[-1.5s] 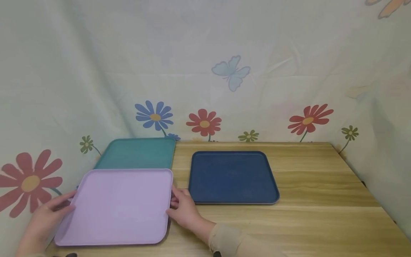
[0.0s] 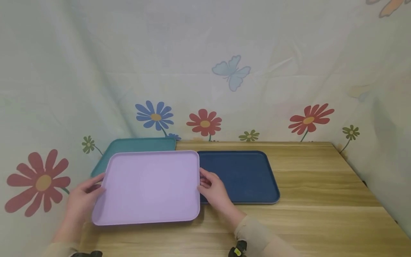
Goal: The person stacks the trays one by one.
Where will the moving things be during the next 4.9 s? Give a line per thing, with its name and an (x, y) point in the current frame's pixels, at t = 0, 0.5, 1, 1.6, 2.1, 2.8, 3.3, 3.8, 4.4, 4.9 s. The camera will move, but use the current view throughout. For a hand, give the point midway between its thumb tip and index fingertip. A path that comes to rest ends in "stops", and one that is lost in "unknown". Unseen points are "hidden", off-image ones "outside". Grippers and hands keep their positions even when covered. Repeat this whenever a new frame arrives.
lilac plastic tray: (149, 186) (164, 184) (176, 182) (189, 179) (201, 176) (216, 175) (225, 173) (230, 171) stops
left hand: (103, 179) (117, 177) (129, 175) (142, 171) (154, 169) (170, 168) (178, 166) (183, 165) (185, 166) (187, 167)
right hand: (195, 177) (207, 175) (218, 173) (229, 171) (240, 168) (254, 166) (261, 165) stops

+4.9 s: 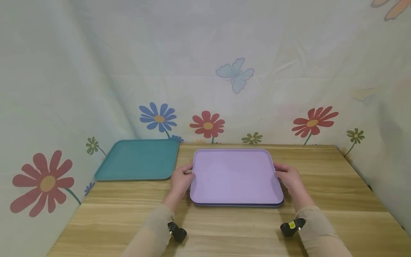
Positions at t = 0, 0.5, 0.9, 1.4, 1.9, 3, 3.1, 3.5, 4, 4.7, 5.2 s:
left hand: (190, 169) (191, 169) (191, 170) (191, 170) (192, 171) (185, 172) (183, 172) (176, 169) (163, 165) (151, 170) (147, 175)
right hand: (267, 168) (268, 168) (269, 168) (268, 169) (269, 171) (243, 166) (239, 167) (229, 168) (215, 169) (202, 173) (195, 177)

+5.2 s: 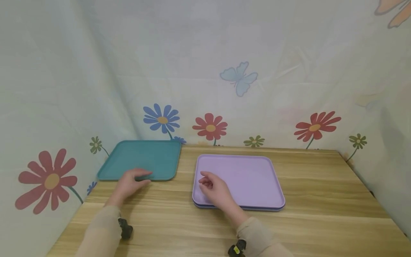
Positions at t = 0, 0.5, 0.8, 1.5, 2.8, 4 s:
teal plastic tray: (142, 160) (142, 160) (140, 164) (140, 169) (140, 175) (140, 176)
left hand: (149, 175) (145, 178) (145, 182) (145, 189) (128, 179) (104, 176)
right hand: (197, 178) (188, 180) (184, 180) (173, 180) (166, 184) (168, 182)

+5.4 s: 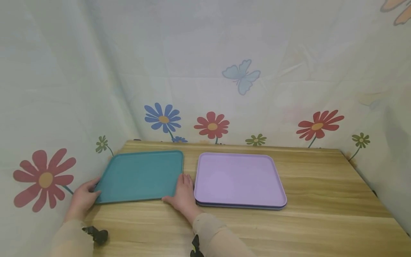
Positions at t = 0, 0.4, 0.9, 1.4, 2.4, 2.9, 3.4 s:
teal plastic tray: (142, 175) (142, 175) (142, 175) (141, 175) (156, 167) (167, 165) (180, 163)
left hand: (98, 183) (96, 184) (95, 184) (95, 186) (111, 179) (122, 176) (135, 172)
right hand: (170, 184) (170, 184) (170, 182) (169, 180) (186, 171) unknown

